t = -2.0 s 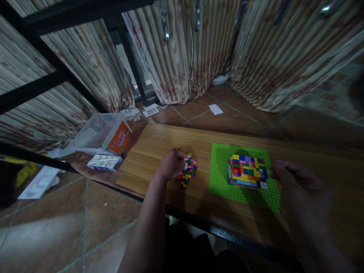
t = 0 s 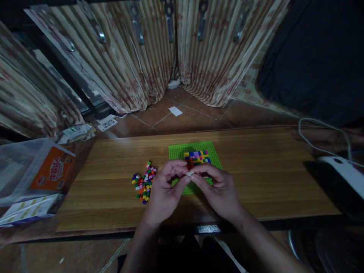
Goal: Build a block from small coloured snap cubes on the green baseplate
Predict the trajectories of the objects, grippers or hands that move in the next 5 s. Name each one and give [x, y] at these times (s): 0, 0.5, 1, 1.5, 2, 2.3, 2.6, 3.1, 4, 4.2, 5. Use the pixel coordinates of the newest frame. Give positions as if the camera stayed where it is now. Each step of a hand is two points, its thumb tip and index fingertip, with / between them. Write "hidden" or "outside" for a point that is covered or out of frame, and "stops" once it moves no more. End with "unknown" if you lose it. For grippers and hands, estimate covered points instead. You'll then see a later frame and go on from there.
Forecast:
white snap cube: [190, 174] [208, 163] [208, 166] [206, 169] hidden hidden hidden [210, 172] hidden hidden hidden
white snap cube: hidden [179, 169] [180, 171] [182, 172] hidden hidden hidden [184, 165] [209, 169] [205, 169] [205, 172]
left hand: [190, 177]/[187, 166] [180, 172]/[182, 167] [180, 172]/[184, 170] [182, 173]/[186, 170] [184, 173]/[187, 171] [184, 173]/[187, 170] [184, 173]/[186, 170] [186, 166]/[184, 163] [181, 163]/[179, 159] [187, 165]/[186, 162] [201, 163]/[183, 154]
right hand: [191, 177]/[189, 178] [209, 166]/[206, 166] [211, 168]/[208, 167] [205, 168]/[207, 168] [202, 170]/[213, 165] [200, 169]/[212, 165] [200, 167]/[211, 165] [216, 156]/[214, 157] [211, 168]/[209, 168] [207, 168]/[206, 169] [204, 166]/[210, 169]

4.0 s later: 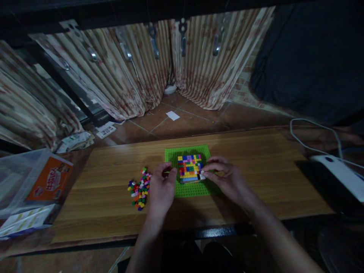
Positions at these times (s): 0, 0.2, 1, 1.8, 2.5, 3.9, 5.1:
light green snap cube: hidden hidden hidden hidden hidden [143, 180] [184, 174]
white snap cube: hidden hidden hidden hidden hidden [148, 180] [189, 178]
left hand: [175, 168]/[174, 165] [181, 170]/[180, 167] [195, 168]/[177, 159] [194, 168]/[178, 158] [168, 165]/[170, 164] [148, 184]/[150, 174] [192, 176]/[192, 173]
right hand: [204, 172]/[202, 172] [200, 173]/[199, 173] [198, 171]/[204, 173] [203, 171]/[204, 172] [179, 172]/[182, 171] [146, 177]/[149, 175] [190, 171]/[190, 179]

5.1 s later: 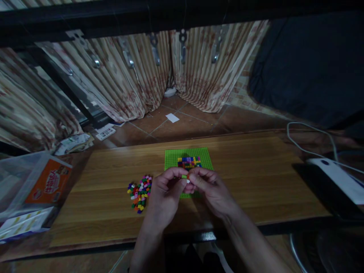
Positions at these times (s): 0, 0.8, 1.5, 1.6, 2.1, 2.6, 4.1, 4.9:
light green snap cube: [184, 177] [166, 173] [164, 171] [164, 171] [165, 171] [179, 173] [179, 171] [176, 172]
white snap cube: [188, 181] [169, 176] [168, 174] [168, 174] [170, 174] [184, 176] hidden [201, 174]
left hand: [192, 179]/[191, 176] [169, 174]/[169, 170] [168, 173]/[166, 168] [169, 173]/[166, 168] [170, 172]/[167, 168] [181, 174]/[179, 170] [183, 172]/[180, 168] [178, 172]/[175, 169]
right hand: [189, 174]/[189, 182] [199, 174]/[200, 175] [200, 172]/[202, 171] [199, 171]/[203, 170] [199, 171]/[204, 169] [202, 166]/[206, 169] [202, 173]/[204, 172] [201, 173]/[203, 174]

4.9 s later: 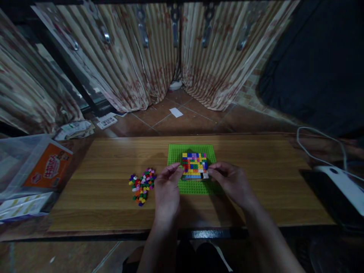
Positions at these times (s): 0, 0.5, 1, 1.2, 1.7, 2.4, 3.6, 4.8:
left hand: [184, 168]/[180, 164] [185, 168]/[182, 164] [185, 167]/[182, 165] [185, 168]/[182, 165] [185, 167]/[182, 165] [184, 167]/[181, 164] [195, 174]/[197, 176] [207, 183]/[210, 176]
right hand: [207, 170]/[208, 172] [208, 169]/[208, 173] [205, 174]/[208, 173] [206, 172]/[208, 174] [207, 169]/[208, 173] [215, 163]/[217, 169] [220, 166]/[220, 166] [205, 173]/[207, 174]

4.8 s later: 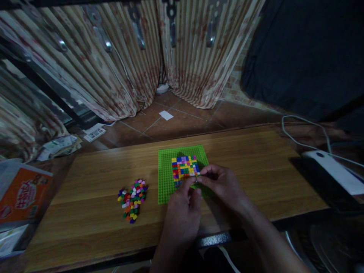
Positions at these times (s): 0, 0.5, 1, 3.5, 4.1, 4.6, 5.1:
dark green snap cube: hidden hidden hidden hidden hidden [182, 187] [203, 239]
purple snap cube: hidden hidden hidden hidden [163, 191] [159, 196] [156, 200]
left hand: [199, 189]/[202, 180] [200, 189]/[202, 181] [198, 188]/[200, 178] [140, 188]/[144, 182] [168, 191]/[168, 194] [180, 188]/[180, 188] [205, 250]/[214, 240]
right hand: [197, 178]/[200, 177] [196, 179]/[201, 179] [198, 169]/[202, 177] [150, 196]/[149, 192] [166, 194]/[167, 189] [180, 186]/[181, 189] [159, 203]/[157, 200]

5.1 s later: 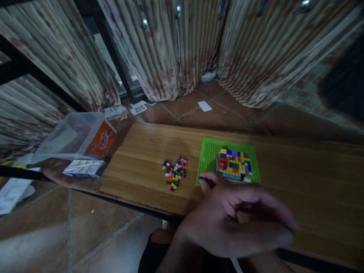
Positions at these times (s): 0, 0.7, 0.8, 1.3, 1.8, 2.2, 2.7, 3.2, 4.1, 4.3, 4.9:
dark green snap cube: [290, 230] [277, 242] [279, 242] [285, 241] [236, 186] [238, 175] [241, 178] [241, 178] hidden hidden hidden
purple snap cube: [201, 178] hidden hidden hidden hidden [189, 174] stops
left hand: [296, 240]/[310, 237] [285, 251]/[306, 254] [287, 254]/[311, 258] [287, 250]/[310, 242] [239, 191]/[243, 187] [238, 177]/[243, 177] [238, 179]/[242, 180] [239, 180]/[243, 180] [244, 179]/[252, 179] [244, 178]/[253, 179] [241, 176]/[247, 179]
right hand: [201, 182]/[200, 179] [183, 175]/[181, 173] [182, 176]/[181, 174] [182, 175]/[183, 177] [214, 183]/[207, 179] [260, 179]/[257, 174] [253, 178]/[250, 178] [251, 178]/[249, 180] [262, 178]/[257, 174] [272, 173]/[269, 171] [256, 170]/[250, 175]

